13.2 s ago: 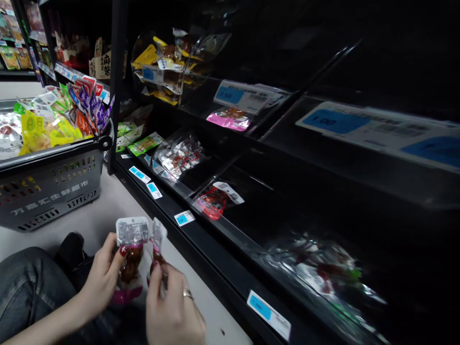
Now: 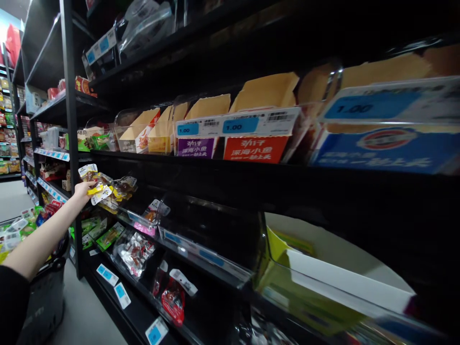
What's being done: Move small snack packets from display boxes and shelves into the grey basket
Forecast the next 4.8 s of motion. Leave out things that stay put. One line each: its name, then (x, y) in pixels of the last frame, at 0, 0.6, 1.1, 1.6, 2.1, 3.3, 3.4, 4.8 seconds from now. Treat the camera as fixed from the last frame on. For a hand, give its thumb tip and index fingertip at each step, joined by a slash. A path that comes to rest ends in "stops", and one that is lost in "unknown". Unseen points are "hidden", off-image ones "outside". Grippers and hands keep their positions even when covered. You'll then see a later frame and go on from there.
bunch of yellow-trimmed snack packets: (96, 185) outside outside outside outside outside outside outside
left hand: (94, 177)/(96, 177) outside outside outside outside outside outside outside

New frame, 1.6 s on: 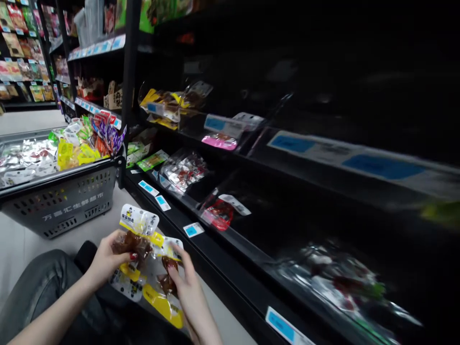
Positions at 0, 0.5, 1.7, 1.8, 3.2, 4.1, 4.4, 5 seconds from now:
bunch of yellow-trimmed snack packets: (133, 247) (130, 247) (141, 265) (137, 257) (115, 274) (138, 263) (126, 254) (125, 260)
yellow-trimmed snack packet: (167, 280) (154, 268) (166, 277) (169, 278) (196, 274) (173, 269) (185, 271) (196, 265)
left hand: (135, 256)/(133, 241) (134, 253)/(134, 236) (146, 280)/(136, 237) (146, 272)/(136, 243) (113, 265)/(126, 272) (149, 285)/(145, 278) (128, 243)/(133, 258) (130, 258)/(132, 245)
right hand: (170, 261)/(173, 248) (157, 258)/(151, 255) (171, 261)/(161, 258) (178, 260)/(169, 255) (211, 263)/(191, 257) (179, 257)/(172, 251) (167, 277)/(165, 262) (177, 262)/(179, 249)

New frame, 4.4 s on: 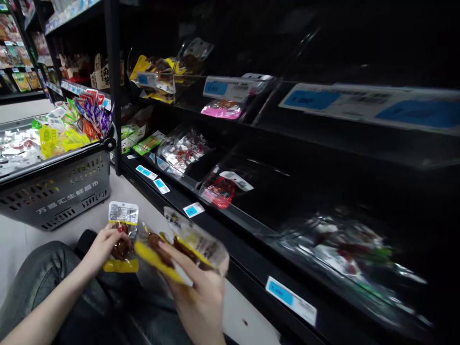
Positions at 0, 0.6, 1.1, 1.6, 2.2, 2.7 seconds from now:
bunch of yellow-trimmed snack packets: (122, 240) (122, 245) (98, 259) (97, 264) (135, 266) (136, 262)
yellow-trimmed snack packet: (183, 251) (196, 244) (189, 254) (181, 253) (169, 257) (152, 251)
left hand: (124, 228)/(130, 243) (127, 243)/(128, 230) (94, 241)/(115, 244) (106, 250)/(125, 251) (140, 257)/(122, 213) (143, 258)/(152, 245)
right hand: (164, 259)/(161, 244) (175, 243)/(178, 229) (187, 240)/(187, 234) (185, 240)/(184, 235) (175, 240)/(186, 220) (150, 255)/(155, 233)

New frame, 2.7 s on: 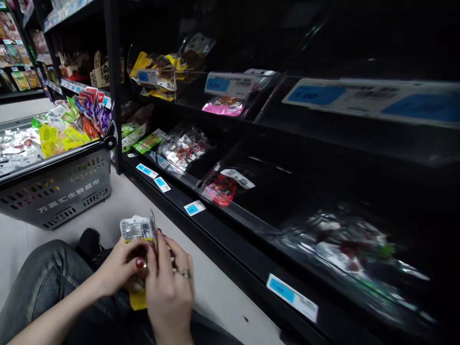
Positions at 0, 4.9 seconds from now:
left hand: (144, 256)/(153, 243) (156, 67)/(151, 67)

